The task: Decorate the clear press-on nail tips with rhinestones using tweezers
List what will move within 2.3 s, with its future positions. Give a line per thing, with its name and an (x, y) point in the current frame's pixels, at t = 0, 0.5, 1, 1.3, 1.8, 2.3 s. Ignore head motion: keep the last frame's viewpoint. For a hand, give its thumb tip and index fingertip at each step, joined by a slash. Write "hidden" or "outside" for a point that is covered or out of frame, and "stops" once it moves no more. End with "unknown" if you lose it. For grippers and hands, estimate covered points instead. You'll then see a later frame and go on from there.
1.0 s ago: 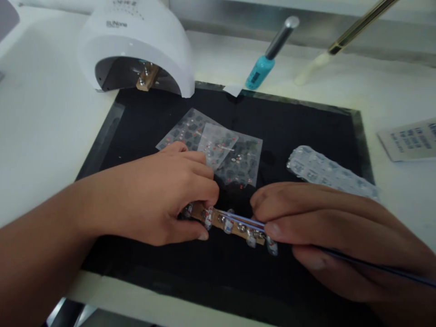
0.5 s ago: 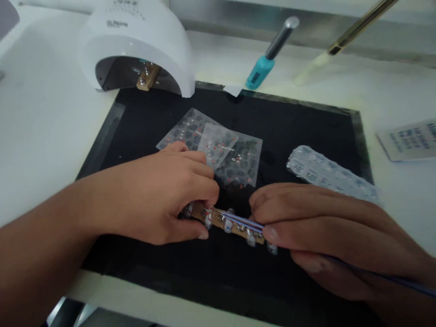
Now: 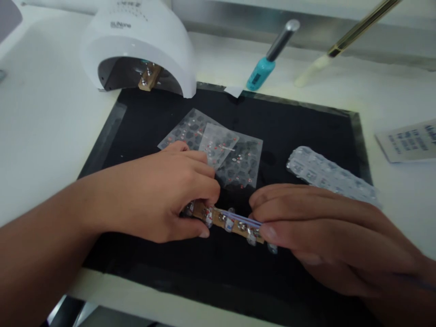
blue tweezers: (324, 247) (325, 233) (326, 227) (326, 226) (331, 223) (326, 286)
left hand: (245, 227)/(237, 218) (244, 227)/(234, 219) (244, 227)/(236, 219) (244, 228)/(236, 219) (244, 227)/(237, 219) (244, 225)/(271, 201)
right hand: (337, 251)/(300, 239) (327, 231)/(295, 230) (325, 222)/(300, 229) (324, 218)/(296, 228) (333, 225)/(302, 219) (357, 269)/(341, 276)

